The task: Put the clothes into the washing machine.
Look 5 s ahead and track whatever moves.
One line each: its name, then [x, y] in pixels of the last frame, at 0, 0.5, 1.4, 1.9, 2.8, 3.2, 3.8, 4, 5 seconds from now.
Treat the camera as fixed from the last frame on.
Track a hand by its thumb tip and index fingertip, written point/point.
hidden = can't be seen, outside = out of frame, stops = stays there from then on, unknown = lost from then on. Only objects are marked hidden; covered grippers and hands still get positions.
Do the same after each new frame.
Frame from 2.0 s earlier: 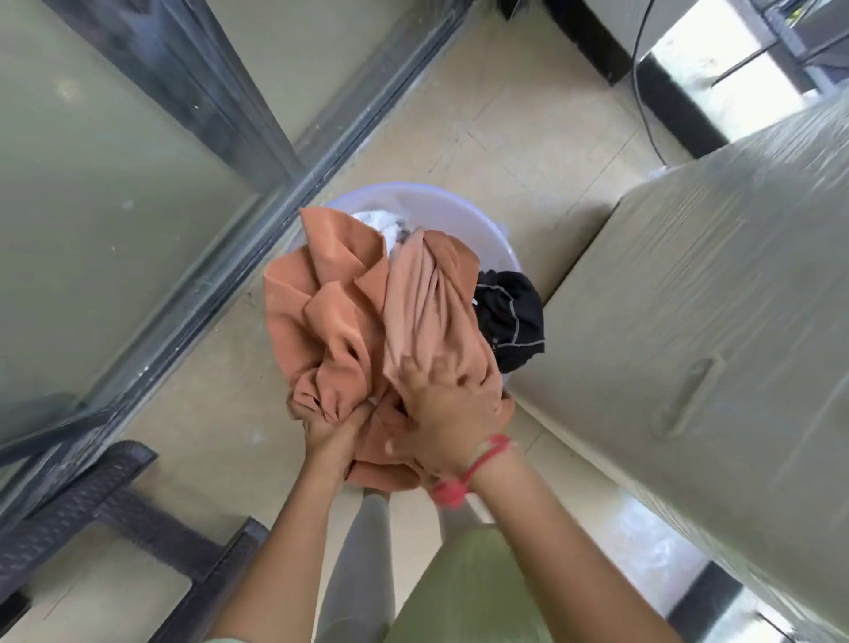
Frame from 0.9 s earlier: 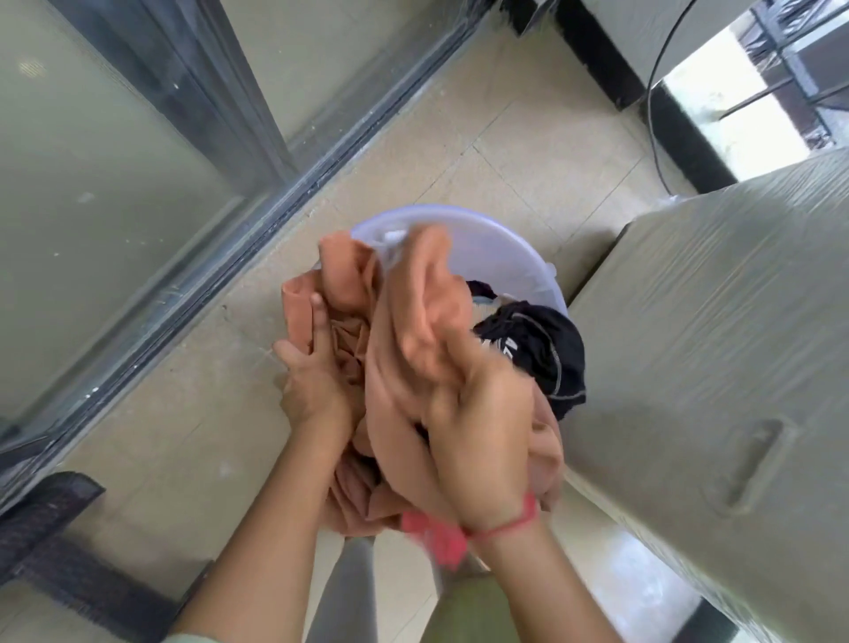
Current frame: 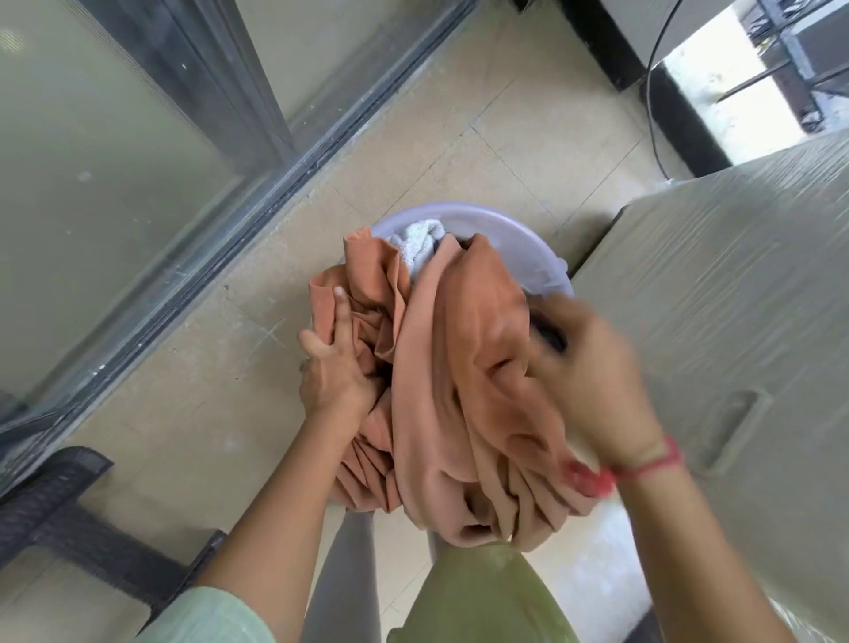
large peach cloth: [438, 384] [430, 408] [527, 410] [440, 396] [604, 447] [592, 493] hidden hidden hidden
left hand: [373, 356]/[336, 284] [365, 327]/[350, 253] [353, 327]/[345, 257] [352, 360]/[334, 279] [352, 340]/[358, 251] [321, 388]/[333, 350] unknown
right hand: [501, 307]/[507, 325] [456, 284]/[457, 290] [573, 352]/[576, 377] [461, 441]/[428, 379] [695, 345]/[742, 385] outside/[841, 455] unknown

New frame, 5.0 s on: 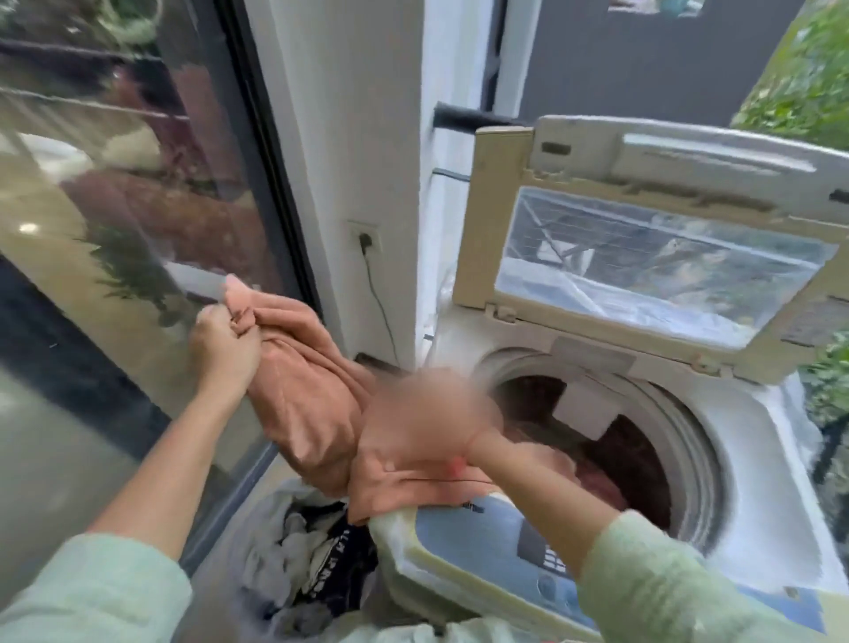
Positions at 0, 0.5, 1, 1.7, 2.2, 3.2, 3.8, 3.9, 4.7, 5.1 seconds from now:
large peach cloth: [371, 431] [412, 393] [383, 405] [456, 389] [389, 376] [556, 472] [523, 509] [518, 515] [528, 509] [541, 466]
left hand: [242, 326]/[244, 332] [239, 354]/[241, 327] [241, 371]/[248, 338] [264, 330]/[272, 290] [270, 309]/[278, 267] [534, 435]/[529, 437] [488, 513]/[506, 460] [483, 520]/[495, 465] [515, 497]/[507, 471] [543, 407]/[549, 390]
right hand: [391, 444]/[406, 383] [538, 342]/[542, 337] [372, 398]/[383, 339] [622, 411]/[640, 420] [416, 383]/[416, 352] [612, 470]/[606, 469] [551, 545]/[561, 494] [552, 542]/[569, 499] [565, 516]/[560, 493] [567, 425]/[571, 390]

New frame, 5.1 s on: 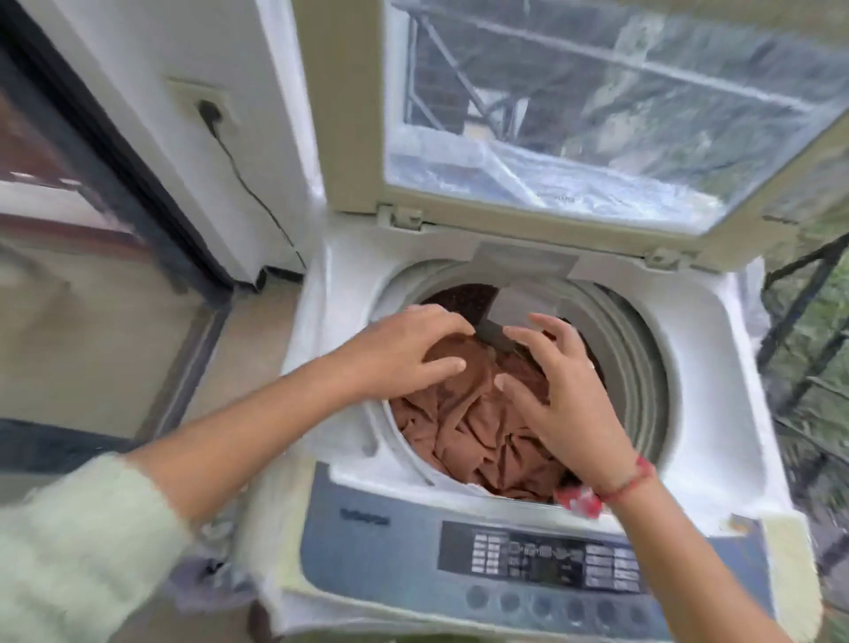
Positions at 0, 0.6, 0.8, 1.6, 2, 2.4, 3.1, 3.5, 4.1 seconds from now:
white towel: [207, 498] [207, 498] [207, 498] [207, 498] [218, 489] [220, 487] [77, 547] outside outside
brown checked cloth: hidden hidden hidden [194, 492] [215, 496] [213, 500] [48, 528] outside outside
left hand: [467, 358]/[475, 328] outside outside [140, 575]/[147, 555] [195, 498]/[215, 471] [201, 509]/[202, 502] outside/[16, 526] outside unknown
right hand: [499, 378]/[503, 328] outside outside/[6, 569] [210, 533]/[224, 488] [239, 556]/[242, 551] [248, 548]/[247, 543] [113, 496]/[81, 510] outside unknown

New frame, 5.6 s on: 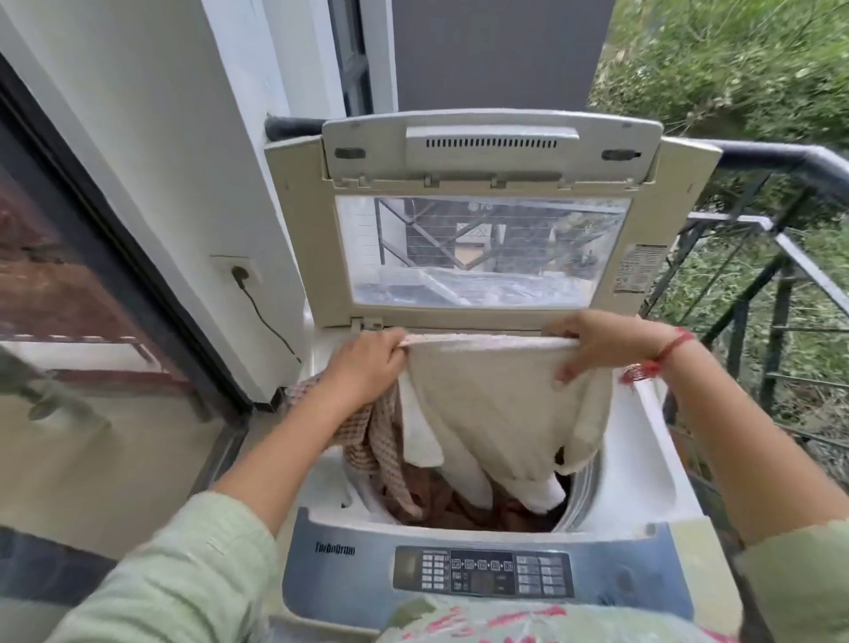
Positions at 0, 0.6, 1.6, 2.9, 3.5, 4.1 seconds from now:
white towel: [504, 404] [478, 463] [476, 487] stops
brown checked cloth: [365, 431] [324, 443] [412, 403] [475, 463] [397, 499] hidden
left hand: [403, 344]/[406, 347] [395, 420]/[381, 399] [389, 427]/[385, 376] [400, 490]/[403, 488] [220, 499]/[225, 485] outside
right hand: [553, 380]/[556, 355] [564, 514]/[560, 511] [498, 382]/[476, 353] [535, 490]/[527, 491] [358, 474]/[346, 463] [166, 594]/[140, 595]

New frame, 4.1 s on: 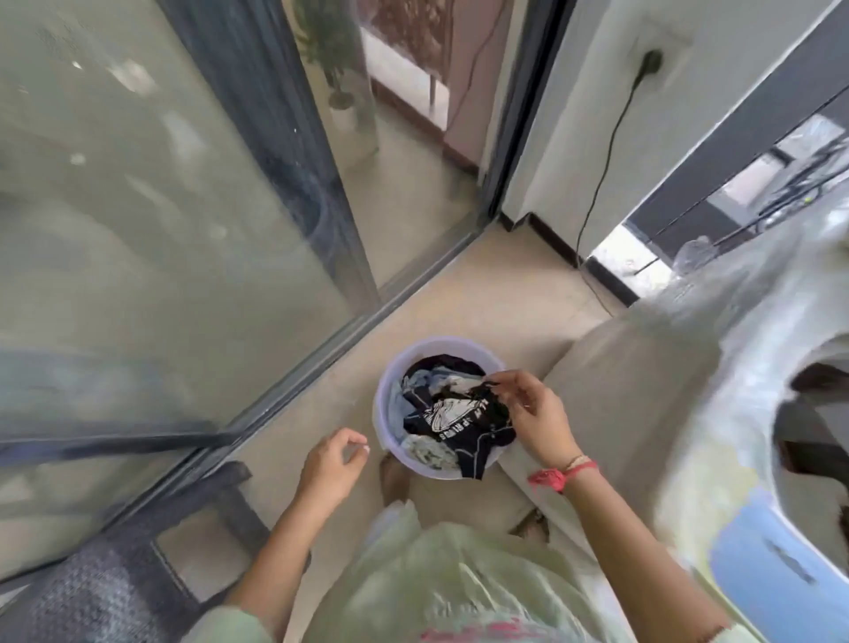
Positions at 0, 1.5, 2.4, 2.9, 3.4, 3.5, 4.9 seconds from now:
black printed shirt: [464, 420] [457, 412] [425, 367] [472, 361] [417, 329] [409, 309] outside
left hand: [363, 453]/[364, 448] [395, 440]/[400, 418] [412, 422]/[394, 371] [428, 329]/[447, 301] [390, 207]/[394, 210] [382, 219]/[398, 195] outside
right hand: [511, 407]/[488, 389] [476, 407]/[491, 398] [467, 350]/[461, 361] [496, 280]/[485, 314] [490, 383]/[513, 363] [540, 364]/[540, 360] unknown

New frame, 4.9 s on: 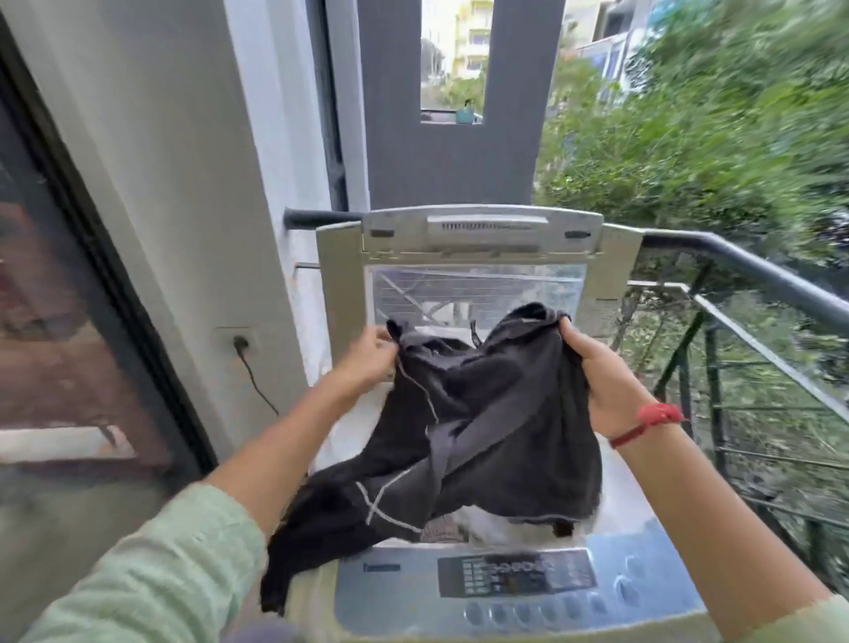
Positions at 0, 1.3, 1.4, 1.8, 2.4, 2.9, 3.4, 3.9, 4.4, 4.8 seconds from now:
black printed shirt: [471, 431] [499, 437] [496, 461] [498, 424] [470, 505] [458, 502] [458, 502] hidden hidden hidden
left hand: [407, 342]/[403, 344] [425, 402]/[437, 392] [410, 420]/[420, 418] [387, 380]/[405, 373] [415, 516]/[416, 512] [353, 465]/[346, 448] outside outside outside outside
right hand: [550, 315]/[521, 329] [581, 439]/[545, 415] [589, 451]/[541, 447] [571, 381]/[534, 348] [508, 509]/[501, 493] [438, 470]/[424, 461] [227, 547]/[210, 554] outside outside outside

